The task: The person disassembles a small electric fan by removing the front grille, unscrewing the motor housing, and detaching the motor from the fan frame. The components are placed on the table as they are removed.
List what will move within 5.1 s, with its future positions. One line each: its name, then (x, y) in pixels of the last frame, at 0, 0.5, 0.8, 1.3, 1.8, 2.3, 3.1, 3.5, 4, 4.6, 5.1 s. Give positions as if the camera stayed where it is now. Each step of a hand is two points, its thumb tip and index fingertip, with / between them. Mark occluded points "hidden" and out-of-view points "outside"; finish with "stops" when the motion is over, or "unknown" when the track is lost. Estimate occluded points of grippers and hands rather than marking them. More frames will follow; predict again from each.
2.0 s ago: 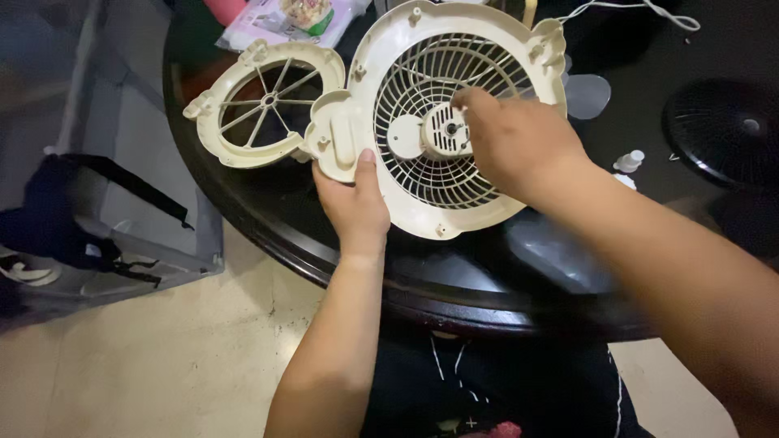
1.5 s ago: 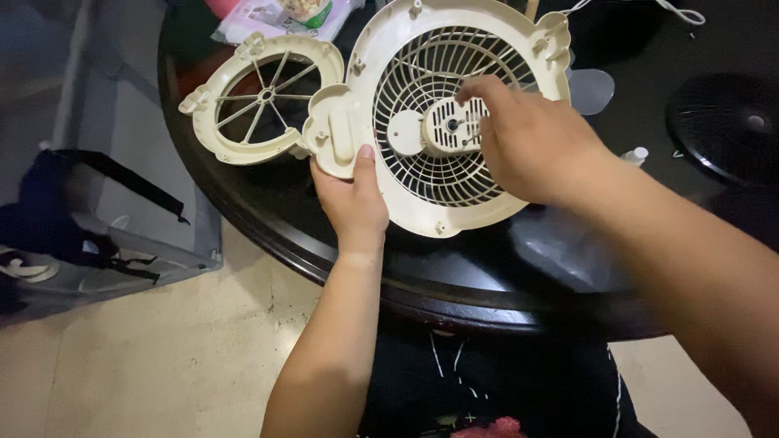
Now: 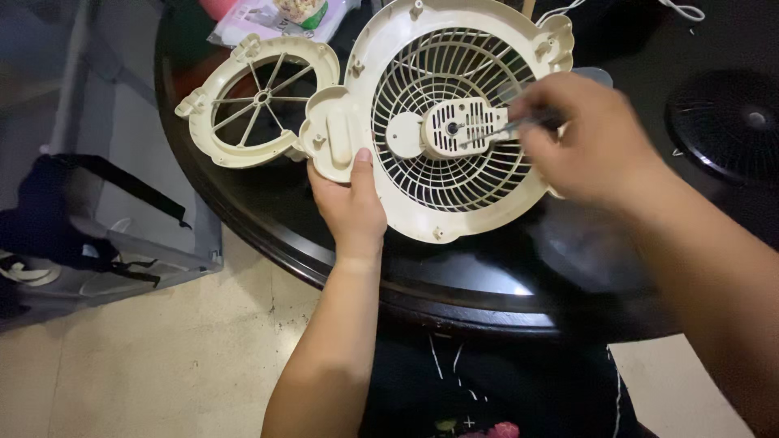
cream fan frame with rear grille: (452, 120) (452, 121) (449, 122) (431, 129) (423, 129) (425, 130) (432, 122) stops
blue-handled screwdriver: (521, 123) (603, 134) (577, 184) (574, 182) (559, 189) (545, 149) (493, 129) hidden hidden hidden hidden
cream vented motor cover: (455, 128) (457, 130) (456, 129) (444, 132) (438, 132) (440, 132) (440, 126) stops
left hand: (363, 152)/(331, 134) (362, 155)/(331, 137) (357, 157)/(326, 134) (341, 163)/(313, 136) stops
right hand: (526, 127)/(521, 107) (638, 137)/(626, 138) (592, 197)/(560, 166) (575, 198)/(577, 182) (571, 193)/(568, 185) (542, 157)/(545, 147) (503, 135)/(519, 147) (500, 133)/(489, 120) (496, 119)/(478, 90) (498, 128)/(491, 103) (494, 123)/(495, 107)

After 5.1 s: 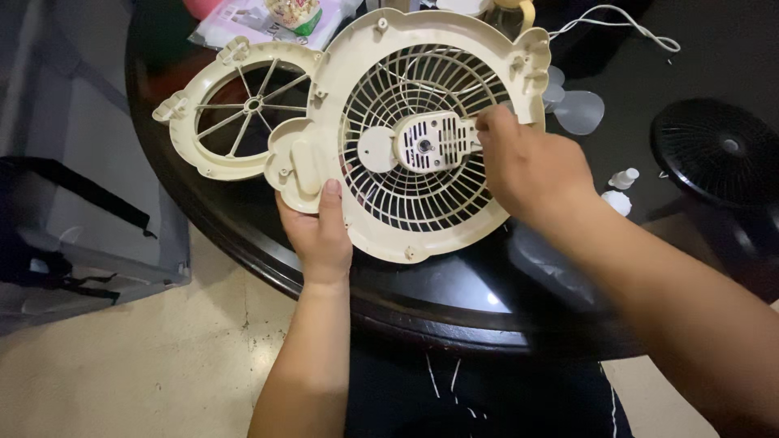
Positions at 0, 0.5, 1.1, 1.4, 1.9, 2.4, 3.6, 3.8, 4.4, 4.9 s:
blue-handled screwdriver: hidden (475, 142) (477, 145) (478, 146) (480, 148) (478, 148) (554, 214) (549, 213) (539, 213) (560, 222)
cream vented motor cover: (427, 142) (426, 139) (427, 143) (429, 141) (428, 141) (430, 144) (438, 158) stops
left hand: (332, 182)/(301, 154) (331, 181)/(302, 154) (332, 183)/(303, 154) (332, 182)/(300, 154) (332, 183)/(306, 154) (333, 184)/(306, 156) (339, 183)/(327, 151) (337, 185)/(325, 154) (336, 184)/(327, 154) (336, 188)/(326, 160)
right hand: (487, 143)/(487, 127) (487, 143)/(481, 123) (489, 146)/(488, 128) (490, 145)/(494, 131) (490, 149)/(484, 122) (488, 147)/(486, 129) (571, 224)/(574, 216) (565, 226)/(567, 213) (554, 229)/(559, 215) (595, 217)/(583, 217)

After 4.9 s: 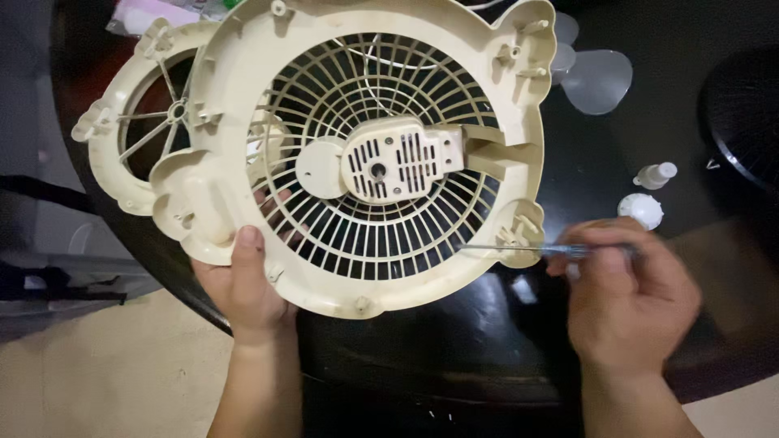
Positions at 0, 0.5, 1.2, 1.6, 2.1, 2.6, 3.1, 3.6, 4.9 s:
cream fan frame with rear grille: (365, 151) (367, 147) (341, 145) (346, 145) (347, 144) (347, 143) (352, 145) (350, 145) (361, 140)
blue-handled screwdriver: (554, 249) (485, 151) (393, 137) (399, 142) (400, 149) (410, 125) (405, 92) (409, 59) (621, 156)
cream vented motor cover: (386, 162) (376, 157) (350, 155) (355, 156) (354, 158) (359, 139) (354, 118) (352, 94) (525, 190)
left hand: (251, 224)/(240, 185) (255, 221)/(211, 181) (241, 213)/(207, 178) (244, 212)/(208, 178) (243, 211)/(213, 177) (246, 210)/(206, 173) (241, 195)/(217, 168) (239, 193)/(223, 164) (243, 184)/(232, 151)
right hand: (602, 245)/(587, 241) (449, 183)/(483, 127) (398, 200)/(377, 99) (409, 196)/(378, 98) (406, 196)/(383, 102) (406, 187)/(389, 81) (400, 176)/(390, 61) (396, 166)/(396, 25) (539, 262)/(585, 65)

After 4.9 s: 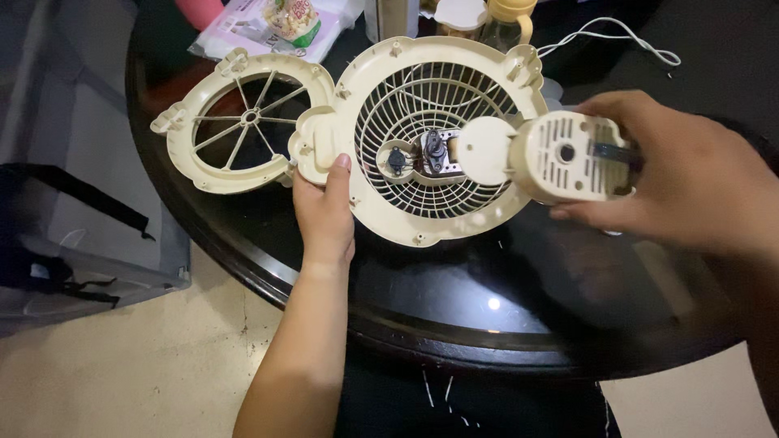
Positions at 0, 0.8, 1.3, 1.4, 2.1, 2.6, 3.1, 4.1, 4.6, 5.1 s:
cream fan frame with rear grille: (433, 140) (442, 140) (443, 143) (442, 142) (449, 137) (458, 134) (462, 131) (459, 129) (456, 127) (450, 125)
blue-handled screwdriver: (611, 152) (580, 256) (575, 259) (579, 268) (590, 283) (590, 237) (591, 182) (506, 145) (498, 140) (478, 120)
cream vented motor cover: (566, 157) (524, 252) (521, 255) (524, 264) (542, 282) (542, 265) stops
left hand: (344, 157)/(334, 135) (350, 160)/(333, 136) (350, 161)/(338, 136) (350, 160)/(337, 137) (359, 163)/(331, 138) (369, 173)/(333, 138) (373, 173)/(334, 138) (378, 171)/(338, 136) (374, 169)/(336, 136) (367, 160)/(337, 137)
right hand: (560, 218)/(592, 103) (537, 297)/(554, 211) (533, 302)/(547, 217) (533, 316)/(547, 224) (550, 324)/(565, 250) (641, 260)/(674, 236) (551, 166)/(562, 162) (478, 146)/(493, 125) (479, 141)/(480, 125) (476, 126)/(467, 108)

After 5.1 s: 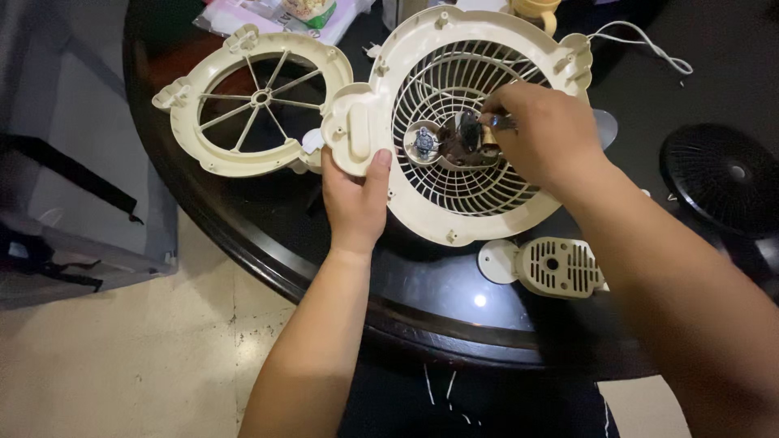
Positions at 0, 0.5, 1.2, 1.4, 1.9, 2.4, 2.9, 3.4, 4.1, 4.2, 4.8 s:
cream fan frame with rear grille: (471, 125) (470, 125) (468, 128) (467, 130) (468, 132) (466, 131) (470, 135) (467, 137) (468, 136) (466, 133) (494, 122)
blue-handled screwdriver: (499, 122) (486, 129) (533, 121) (520, 137) (508, 144) (508, 143) (618, 168) (616, 219) (614, 281) (610, 282) (602, 282)
cream vented motor cover: (555, 266) (555, 266) (555, 266) (555, 266) (555, 266) (555, 266) (555, 266) (555, 266) (571, 283) (569, 287) (561, 286)
left hand: (385, 155)/(354, 130) (381, 152)/(352, 127) (379, 153)/(352, 126) (377, 154)/(350, 127) (375, 154)/(350, 127) (375, 154)/(349, 126) (378, 155)/(353, 129) (371, 156)/(352, 133) (373, 140)/(364, 126) (378, 132)/(369, 115) (395, 196)/(357, 149)
right hand: (496, 127)/(489, 110) (486, 138)/(478, 126) (527, 135)/(553, 122) (517, 157)/(515, 114) (514, 164)/(507, 132) (512, 163)/(507, 128) (583, 167)/(593, 158) (590, 299)/(606, 255) (576, 324)/(592, 250) (575, 326)/(588, 251) (569, 328)/(586, 252)

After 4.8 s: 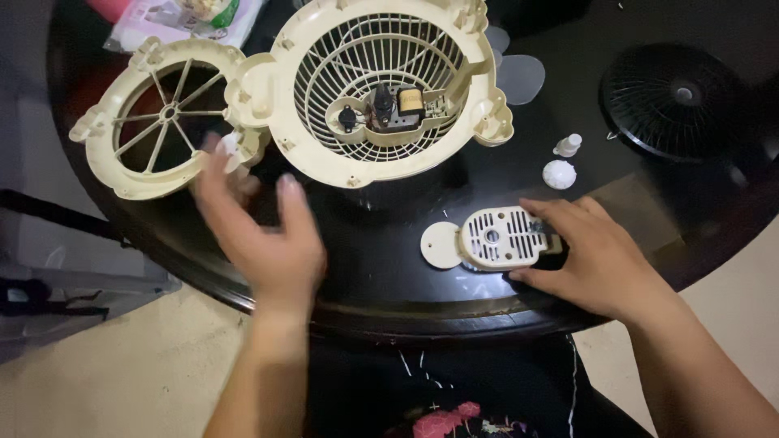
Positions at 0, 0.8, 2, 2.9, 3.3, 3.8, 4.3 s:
cream fan frame with rear grille: (377, 88) (378, 82) (390, 116) (389, 117) stops
blue-handled screwdriver: (538, 226) (542, 229) (457, 101) (453, 113) stops
cream vented motor cover: (498, 238) (489, 239) (409, 107) (415, 119) stops
left hand: (299, 187)/(233, 151) (345, 167)/(326, 142) (375, 225)/(345, 183) (371, 225)/(343, 181) stops
right hand: (513, 279)/(520, 198) (503, 289)/(522, 208) (427, 163)/(455, 70) (430, 169)/(451, 85) stops

